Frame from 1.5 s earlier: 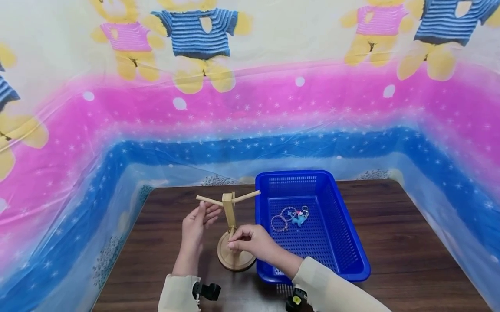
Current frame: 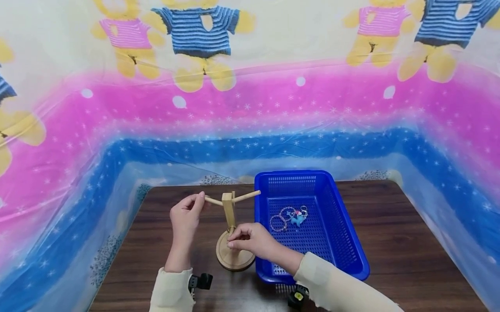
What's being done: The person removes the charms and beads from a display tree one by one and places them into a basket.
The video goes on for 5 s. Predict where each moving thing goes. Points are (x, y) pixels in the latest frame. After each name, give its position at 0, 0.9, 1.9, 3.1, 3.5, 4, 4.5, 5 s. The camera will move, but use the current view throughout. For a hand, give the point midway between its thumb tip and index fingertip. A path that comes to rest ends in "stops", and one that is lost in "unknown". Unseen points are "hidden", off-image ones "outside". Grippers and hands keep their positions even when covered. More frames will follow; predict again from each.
keyring with pink charm: (232, 231) (232, 231) (234, 238) (232, 239) (231, 243) (230, 246) (229, 249) (228, 252)
right hand: (225, 239) (236, 225) (232, 228) (231, 231) (230, 234) (230, 238) (229, 241) (228, 242)

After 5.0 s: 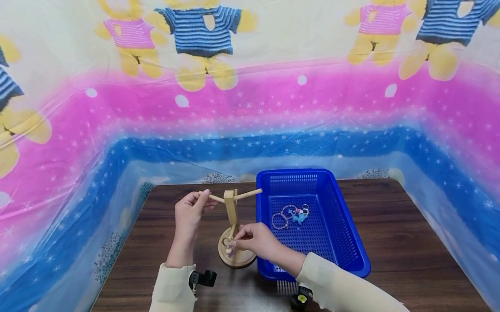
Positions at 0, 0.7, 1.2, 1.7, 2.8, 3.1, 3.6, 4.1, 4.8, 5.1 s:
keyring with pink charm: (230, 248) (230, 251) (232, 251) (242, 243) (274, 218) (278, 220) (285, 231) (291, 233) (291, 228) (291, 226)
right hand: (230, 239) (229, 242) (232, 242) (243, 233) (270, 208) (274, 210) (280, 221) (287, 223) (286, 216) (288, 215)

